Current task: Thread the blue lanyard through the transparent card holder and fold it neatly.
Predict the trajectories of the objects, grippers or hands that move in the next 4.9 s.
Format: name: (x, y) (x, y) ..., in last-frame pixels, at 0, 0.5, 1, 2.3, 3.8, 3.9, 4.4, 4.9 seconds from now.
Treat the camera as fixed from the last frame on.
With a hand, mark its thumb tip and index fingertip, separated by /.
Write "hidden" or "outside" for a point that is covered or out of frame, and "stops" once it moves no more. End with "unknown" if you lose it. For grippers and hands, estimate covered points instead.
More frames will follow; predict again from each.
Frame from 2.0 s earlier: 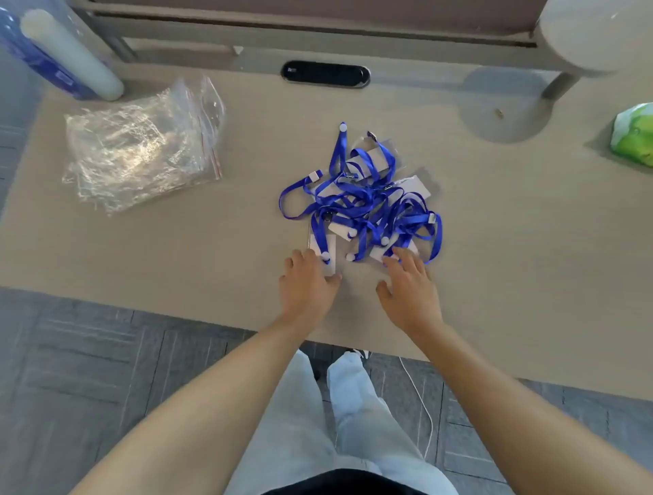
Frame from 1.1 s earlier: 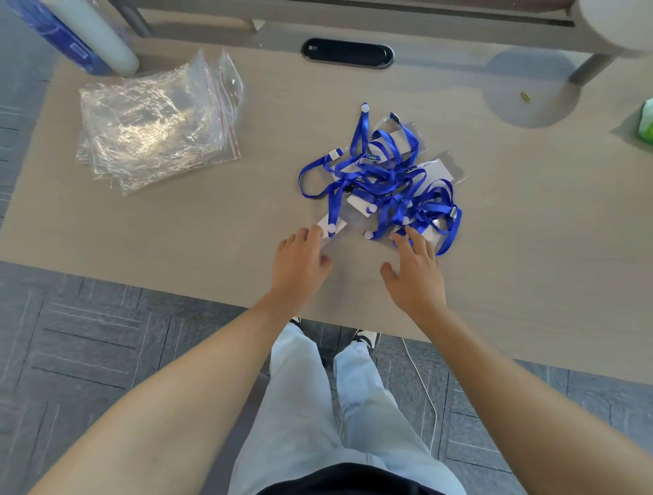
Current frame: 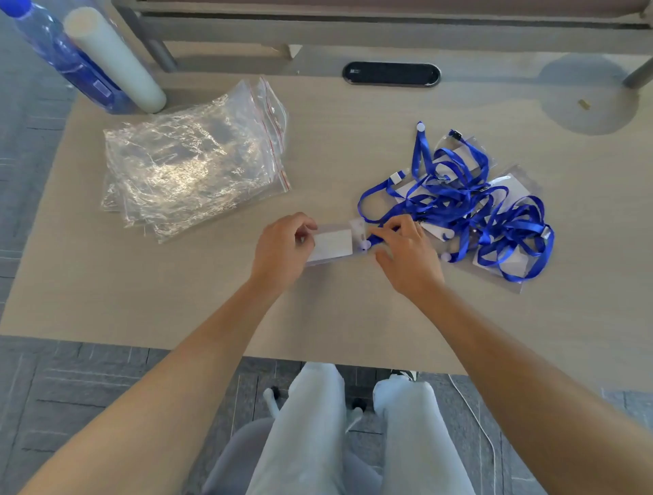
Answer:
transparent card holder: (331, 244) (349, 258) (366, 325) (359, 239) (368, 222) (370, 227) (374, 239) (341, 247)
blue lanyard: (393, 219) (408, 220) (400, 281) (373, 225) (385, 215) (387, 217) (388, 212) (361, 232)
left hand: (304, 239)/(314, 231) (326, 248)/(340, 239) (345, 318)/(359, 316) (362, 231)/(360, 222) (365, 212)/(370, 212) (366, 218)/(371, 216) (364, 233)/(373, 235) (326, 242)/(330, 235)
right hand: (383, 248)/(377, 229) (399, 238)/(397, 240) (404, 311)/(400, 314) (368, 233)/(370, 224) (384, 226)/(385, 230) (389, 226)/(390, 229) (404, 193)/(405, 189) (377, 248)/(365, 257)

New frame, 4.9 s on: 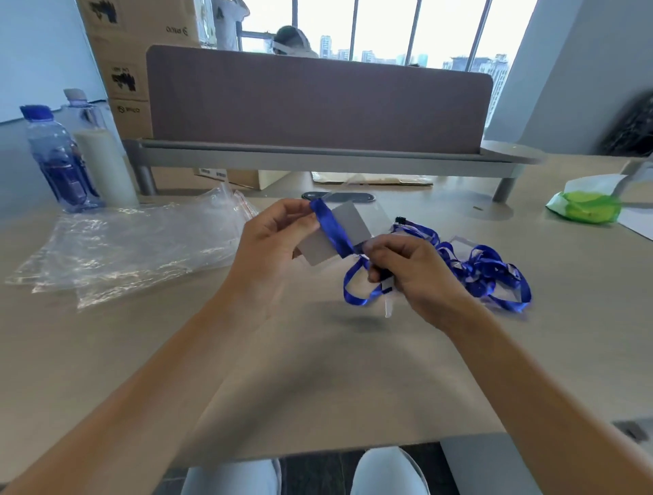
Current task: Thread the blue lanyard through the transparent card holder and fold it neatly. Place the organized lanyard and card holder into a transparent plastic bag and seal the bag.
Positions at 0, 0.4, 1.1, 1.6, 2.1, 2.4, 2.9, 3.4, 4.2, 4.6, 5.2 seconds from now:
transparent card holder: (335, 232) (326, 238) (332, 290) (326, 295) (320, 301) (292, 303) (237, 293) (282, 209) (269, 200) (281, 230) (286, 314)
blue lanyard: (347, 250) (326, 264) (329, 286) (332, 295) (316, 299) (289, 307) (231, 295) (286, 215) (272, 210) (280, 240) (290, 306)
transparent zip bag: (148, 245) (148, 245) (148, 245) (148, 245) (148, 245) (148, 245) (148, 245) (148, 245) (163, 241) (173, 250) (197, 305)
left hand: (319, 219)/(323, 209) (303, 235)/(307, 226) (316, 271)/(323, 266) (317, 284)/(323, 277) (308, 278)/(308, 269) (282, 290)/(280, 283) (216, 284)/(215, 278) (244, 206)/(222, 205) (236, 215)/(237, 225) (248, 246)/(252, 250) (277, 296)/(284, 297)
right hand: (369, 247)/(359, 256) (355, 279)/(352, 286) (348, 267)/(344, 263) (337, 257)/(348, 263) (327, 274)/(317, 264) (298, 289)/(290, 281) (236, 282)/(236, 275) (293, 204)/(295, 202) (286, 192)/(288, 193) (298, 219)/(299, 222) (309, 287)/(310, 308)

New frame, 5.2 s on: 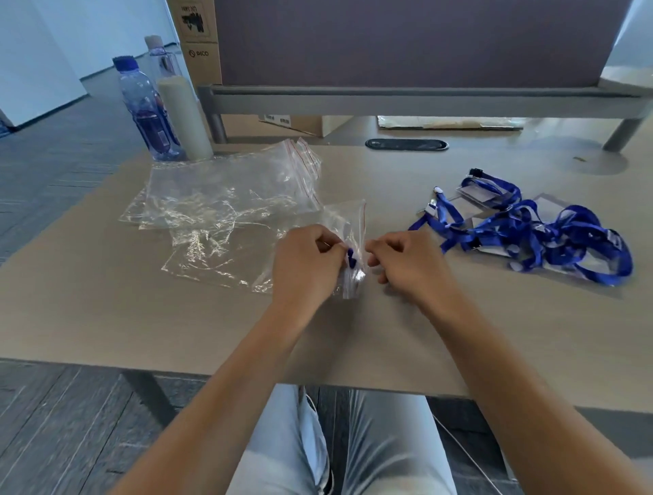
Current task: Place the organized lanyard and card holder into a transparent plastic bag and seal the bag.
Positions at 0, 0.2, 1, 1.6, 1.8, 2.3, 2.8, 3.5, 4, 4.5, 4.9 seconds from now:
transparent card holder: (347, 265) (354, 270) (364, 253) (385, 186) (361, 168) (404, 196) (353, 169) (359, 189) (363, 195) (405, 192) (419, 193)
blue lanyard: (351, 258) (360, 260) (366, 256) (387, 184) (361, 167) (409, 192) (353, 170) (358, 189) (361, 194) (404, 191) (417, 193)
transparent zip bag: (267, 250) (270, 257) (321, 290) (371, 177) (367, 124) (376, 132) (365, 121) (374, 141) (380, 147) (404, 136) (415, 136)
left hand: (339, 248)/(345, 249) (345, 245)/(353, 247) (346, 198)/(349, 203) (336, 72)/(346, 74) (363, 14)/(375, 17) outside outside (374, 24)/(380, 33) (388, 35)/(391, 45) (365, 11)/(369, 16) (364, 3)/(369, 15)
right hand: (371, 241)/(370, 262) (368, 260)/(370, 272) (418, 254)/(410, 252) (476, 124)/(476, 114) (458, 49)/(460, 51) outside (395, 3)/(394, 11) (407, 59)/(414, 64) (422, 70)/(431, 77) (509, 82)/(506, 89) (538, 79)/(535, 91)

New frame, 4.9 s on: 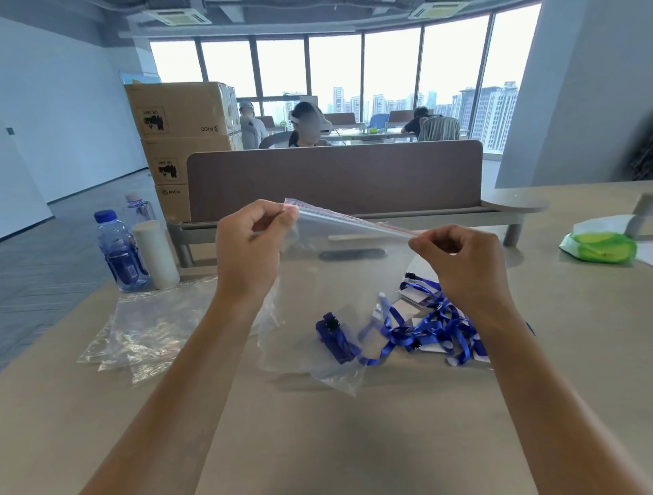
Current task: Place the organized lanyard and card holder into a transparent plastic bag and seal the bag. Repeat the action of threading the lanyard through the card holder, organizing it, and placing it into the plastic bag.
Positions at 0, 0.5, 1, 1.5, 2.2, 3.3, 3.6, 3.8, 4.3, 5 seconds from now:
transparent card holder: (336, 340) (410, 365) outside outside outside (643, 377) (643, 377) hidden hidden hidden
blue lanyard: (336, 339) (408, 363) outside outside outside (639, 376) (639, 376) (639, 376) hidden hidden
transparent zip bag: (332, 294) (395, 300) outside outside outside (561, 325) stops
transparent card holder: hidden hidden hidden hidden (394, 311) (394, 311) (394, 311) (385, 315) (383, 321) (385, 325)
blue lanyard: hidden hidden hidden (376, 336) (376, 336) (387, 321) (395, 329) (370, 343) stops
left hand: (291, 205)/(296, 209) (330, 204)/(339, 198) (540, 267)/(548, 264) (635, 280)/(638, 280) (529, 286)/(528, 278) (380, 331)/(386, 323) (393, 327)/(396, 325) (379, 316)/(374, 310) (390, 335)/(368, 315) (390, 343)/(369, 318)
right hand: (416, 235)/(417, 241) (486, 231)/(487, 242) outside outside (608, 307)/(619, 289) (416, 340)/(423, 330) (420, 308)/(418, 310) (404, 311)/(409, 310) (397, 327)/(410, 315) (397, 339)/(398, 310)

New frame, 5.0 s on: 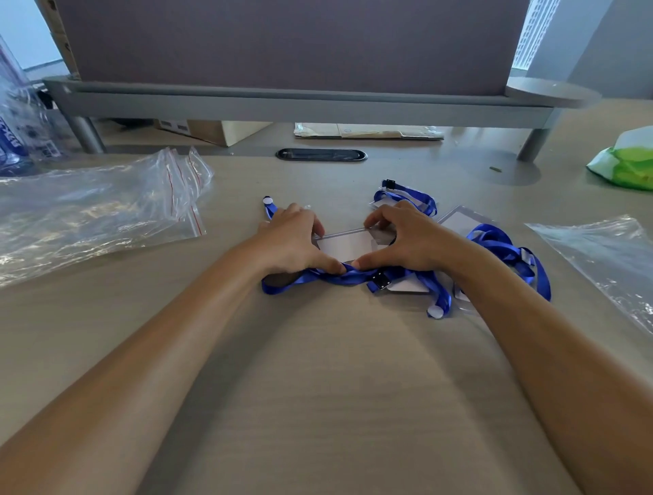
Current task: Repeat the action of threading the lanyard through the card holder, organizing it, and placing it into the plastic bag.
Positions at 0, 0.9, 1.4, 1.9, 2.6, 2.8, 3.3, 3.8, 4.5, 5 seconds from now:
transparent card holder: (349, 246) (345, 228) (280, 195) (250, 179) (217, 148) (239, 177) (241, 192) (236, 165) (178, 23) outside
blue lanyard: (318, 277) (318, 277) (318, 277) (279, 226) (278, 208) (286, 270) (284, 271) (280, 238) (276, 53) outside
blue lanyard with card holder: (406, 283) (406, 283) (406, 283) (406, 283) (363, 287) (366, 299) (366, 299) (366, 299) (385, 292) (370, 268)
left hand: (345, 269)/(323, 234) (319, 218)/(330, 205) (238, 193)/(249, 183) (197, 180)/(207, 166) (141, 155)/(153, 133) (170, 187)/(182, 169) (180, 198)/(190, 180) (168, 170)/(180, 151) outside outside
right hand: (355, 265)/(364, 226) (357, 241)/(376, 189) (327, 233)/(329, 228) (298, 193)/(301, 197) (311, 121)/(302, 139) (333, 213)/(335, 237) (314, 244)/(312, 237) (326, 158)/(327, 161) outside unknown

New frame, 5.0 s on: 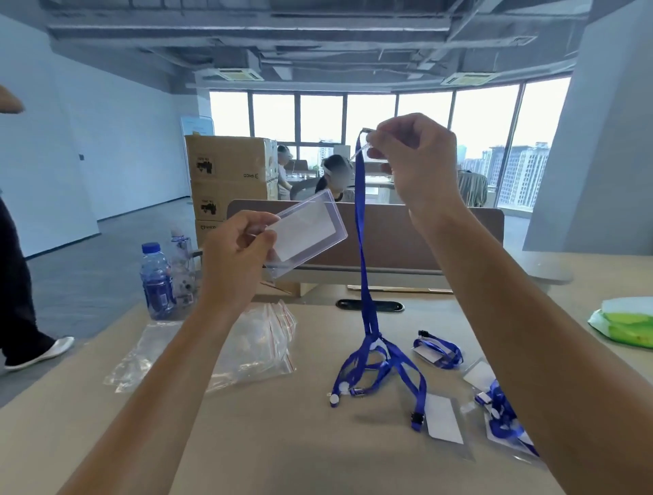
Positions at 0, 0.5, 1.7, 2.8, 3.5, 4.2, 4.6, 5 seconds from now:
transparent card holder: (302, 233) (313, 258) (366, 315) (368, 295) (364, 339) (345, 301) (344, 304) (351, 320)
blue lanyard: (363, 265) (340, 304) (368, 352) (363, 352) (369, 329) (364, 320) (350, 327) (349, 331)
left hand: (270, 226)/(273, 213) (285, 250)/(291, 239) (355, 306)/(351, 292) (357, 289)/(356, 291) (348, 333)/(351, 327) (326, 297)/(331, 292) (329, 298)/(325, 298) (335, 320)/(332, 315)
right hand: (375, 137)/(379, 136) (361, 191)/(361, 190) (367, 303)/(362, 295) (359, 340)/(353, 327) (383, 306)/(375, 306) (374, 331)/(364, 339) (363, 354)/(361, 354) (374, 344)/(363, 345)

